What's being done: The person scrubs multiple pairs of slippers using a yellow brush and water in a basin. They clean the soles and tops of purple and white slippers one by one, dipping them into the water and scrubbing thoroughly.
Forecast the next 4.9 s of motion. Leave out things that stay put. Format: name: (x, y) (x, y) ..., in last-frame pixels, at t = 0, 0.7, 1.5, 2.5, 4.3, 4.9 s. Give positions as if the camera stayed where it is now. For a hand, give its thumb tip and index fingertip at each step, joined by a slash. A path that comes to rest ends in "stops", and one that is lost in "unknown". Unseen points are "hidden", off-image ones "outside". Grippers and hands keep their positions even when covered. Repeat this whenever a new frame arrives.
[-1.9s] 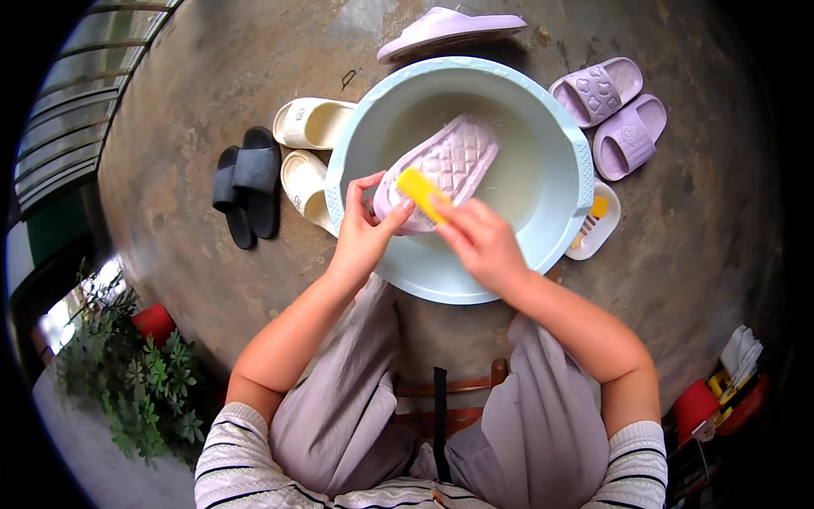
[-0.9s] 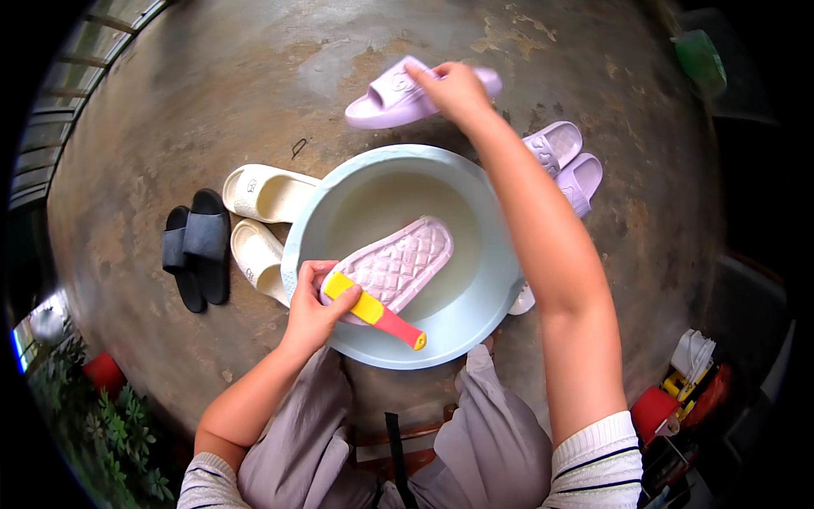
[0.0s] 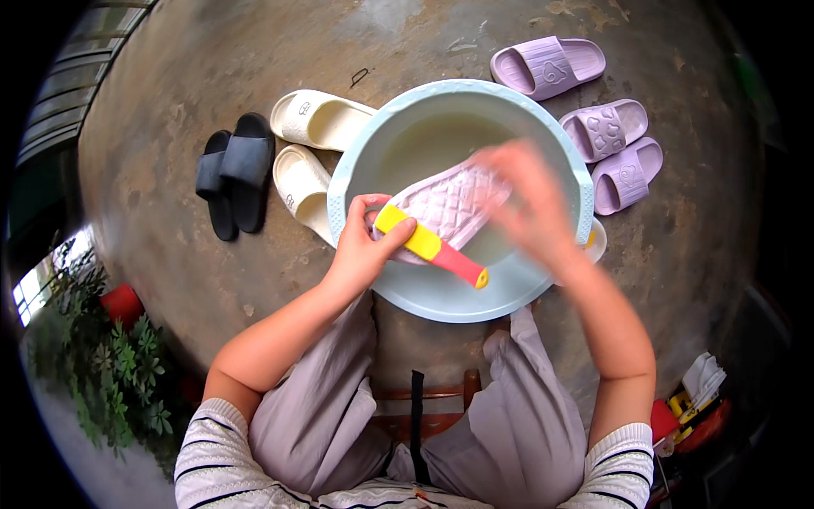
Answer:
purple slipper with embossed flower shapes: (443, 210) (451, 199) (440, 192) (446, 199) (446, 227) (435, 240)
yellow scrub brush with red handle: (430, 247) (491, 207) (479, 225) (442, 235) (459, 231) (453, 226)
left hand: (410, 221)/(391, 203) (427, 252)/(397, 182) (421, 245)/(379, 181) (416, 259)/(389, 199) (432, 227)/(414, 188) (426, 220)/(422, 187)
right hand: (476, 195)/(478, 161) (478, 226)/(480, 196) (482, 237)/(482, 209) (444, 252)/(439, 227) (455, 246)/(459, 217) (460, 238)/(461, 207)

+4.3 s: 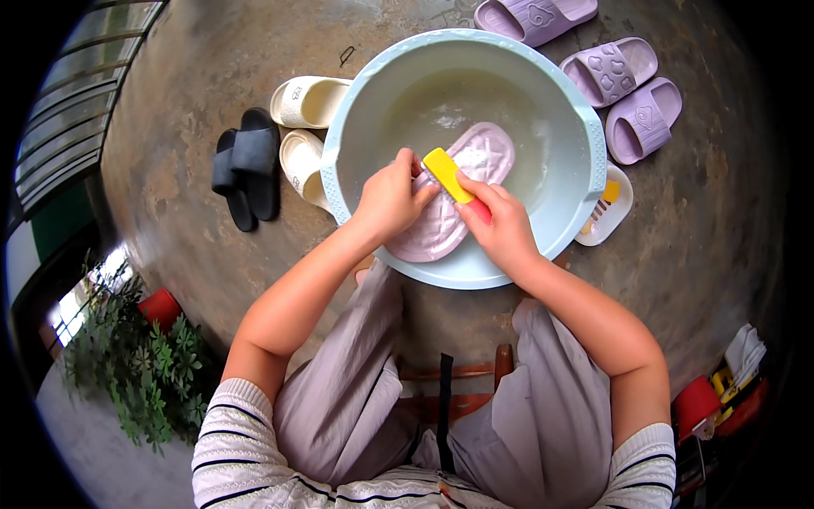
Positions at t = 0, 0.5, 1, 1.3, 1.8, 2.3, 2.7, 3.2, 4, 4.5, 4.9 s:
purple slipper with embossed flower shapes: (453, 191) (440, 204) (431, 178) (426, 174) (442, 185) (425, 169) (450, 177) (434, 174) (458, 176) (438, 158) (445, 154)
yellow scrub brush with red handle: (463, 192) (454, 186) (440, 187) (444, 190) (475, 133) (477, 191) (465, 147) (474, 185) (518, 140) (495, 151) (491, 186)
left hand: (437, 192)/(415, 154) (427, 184)/(421, 152) (413, 172)/(403, 137) (406, 165)/(394, 131) (417, 163)/(406, 128) (399, 163)/(384, 124) (428, 177)/(422, 131) (411, 155)/(398, 120) (436, 161)/(425, 129) (430, 207)/(412, 155) (399, 176)/(404, 153)
right hand: (460, 208)/(461, 177) (464, 199)/(458, 165) (449, 192)/(448, 154) (450, 198)/(451, 160) (466, 161)/(469, 121) (477, 197)/(481, 158) (471, 155)/(476, 113) (471, 203)/(475, 161) (482, 176)/(517, 132) (489, 166)/(496, 138) (490, 214)/(485, 178)

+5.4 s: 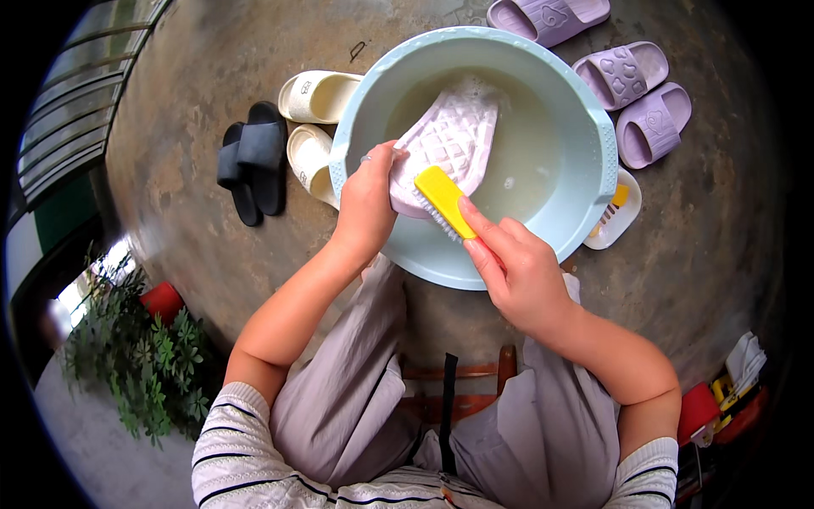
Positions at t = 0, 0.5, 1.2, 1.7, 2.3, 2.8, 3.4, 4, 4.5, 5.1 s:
purple slipper with embossed flower shapes: (448, 146) (451, 156) (449, 155) (446, 149) (446, 153) (441, 150) (448, 142) (458, 142) (472, 156) (457, 162)
yellow scrub brush with red handle: (462, 225) (501, 167) (459, 201) (473, 195) (504, 129) (438, 181) (446, 168) (504, 123) (491, 107) (492, 150)
left hand: (395, 174)/(400, 145) (402, 178)/(406, 161) (399, 176)/(397, 163) (411, 185)/(411, 154) (407, 183)/(407, 155) (400, 195)/(405, 160) (405, 165)/(396, 141) (461, 164)/(452, 113) (480, 213)/(451, 95) (476, 181)/(411, 105)
right hand: (482, 231)/(478, 193) (491, 189)/(488, 158) (476, 210)/(469, 179) (472, 228)/(468, 176) (490, 156)/(486, 119) (465, 184)/(455, 146) (458, 193)/(448, 137) (484, 152)/(511, 102) (489, 120)/(493, 88) (497, 165)/(492, 121)

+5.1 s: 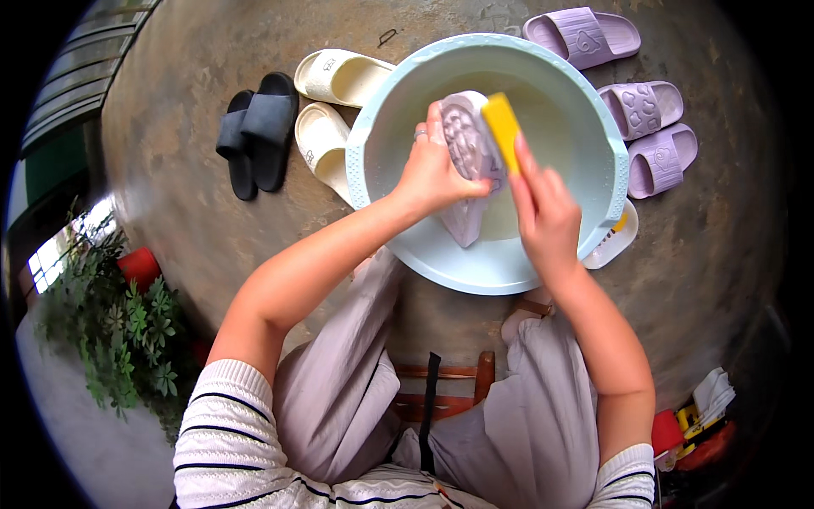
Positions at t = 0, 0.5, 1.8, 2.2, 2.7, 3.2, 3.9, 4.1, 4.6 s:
purple slipper with embossed flower shapes: (469, 165) (472, 165) (480, 167) (482, 176) (477, 171) (471, 150) (484, 152) (487, 167) (486, 156)
yellow scrub brush with red handle: (513, 160) (525, 149) (563, 136) (548, 159) (521, 145) (502, 213) (502, 185) (495, 240) (499, 246)
left hand: (486, 186)/(433, 102) (491, 190)/(436, 103) (502, 187)/(463, 91) (500, 202)/(445, 97) (486, 183)/(423, 100) (477, 201)/(443, 99) (455, 179)/(437, 128) (443, 183)/(457, 182) (465, 192)/(471, 190)
right hand: (513, 175)/(519, 133) (522, 175)/(527, 133) (551, 163)/(562, 123) (538, 180)/(554, 139) (515, 177)/(526, 133) (508, 223)/(508, 183) (502, 205)/(505, 170) (496, 259)/(498, 226) (503, 254)/(511, 230)

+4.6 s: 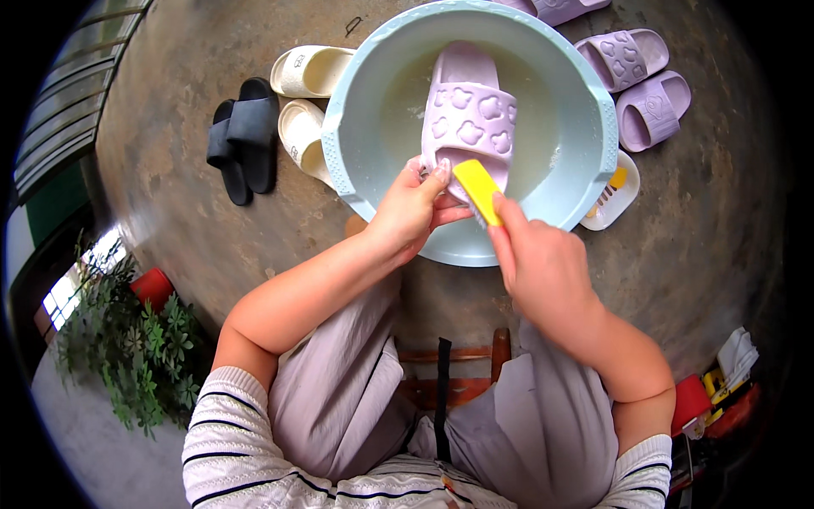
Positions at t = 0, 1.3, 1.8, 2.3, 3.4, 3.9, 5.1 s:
purple slipper with embossed flower shapes: (467, 123) (486, 122) (482, 121) (478, 122) (477, 135) (474, 127) (492, 104)
yellow scrub brush with red handle: (491, 214) (500, 164) (487, 185) (471, 200) (520, 152) (494, 145) (539, 92)
left hand: (450, 163)/(457, 161) (451, 151)/(459, 156) (451, 147)/(451, 151) (444, 146)/(444, 148) (443, 161)/(424, 101) (458, 159)/(476, 101) (482, 164)/(446, 150)
right hand: (496, 222)/(502, 195) (508, 191)/(499, 161) (487, 204)/(487, 180) (482, 223)/(480, 195) (528, 169)/(524, 154) (499, 168)/(485, 141) (516, 121)/(541, 72)

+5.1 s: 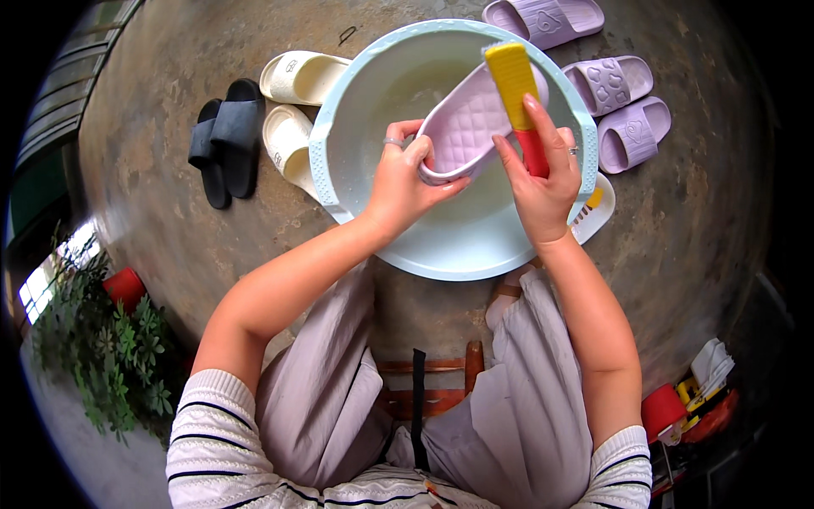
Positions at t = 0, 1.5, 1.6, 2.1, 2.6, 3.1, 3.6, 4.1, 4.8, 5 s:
purple slipper with embossed flower shapes: (476, 123) (446, 182) (439, 186) (441, 181) (439, 180) (439, 176) (478, 141) (474, 156) (453, 160) (458, 168)
yellow scrub brush with red handle: (523, 115) (501, 157) (494, 158) (529, 130) (510, 160) (516, 143) (556, 97) (539, 106) (502, 127) (560, 94)
left hand: (461, 181)/(427, 166) (472, 127)/(470, 121) (463, 131)/(462, 127) (457, 119)/(457, 121) (451, 125)/(451, 126) (447, 119)/(451, 125) (471, 147)/(455, 113) (484, 201)/(473, 131) (468, 172)/(458, 98) (470, 197)/(471, 103)
right hand: (498, 141)/(527, 96) (516, 159)/(497, 139) (509, 160)/(489, 139) (541, 141)/(530, 116) (523, 168)/(507, 147) (531, 149)/(520, 130) (507, 116)/(524, 108) (498, 127)/(513, 121) (508, 147)/(503, 107) (556, 115)/(562, 80)

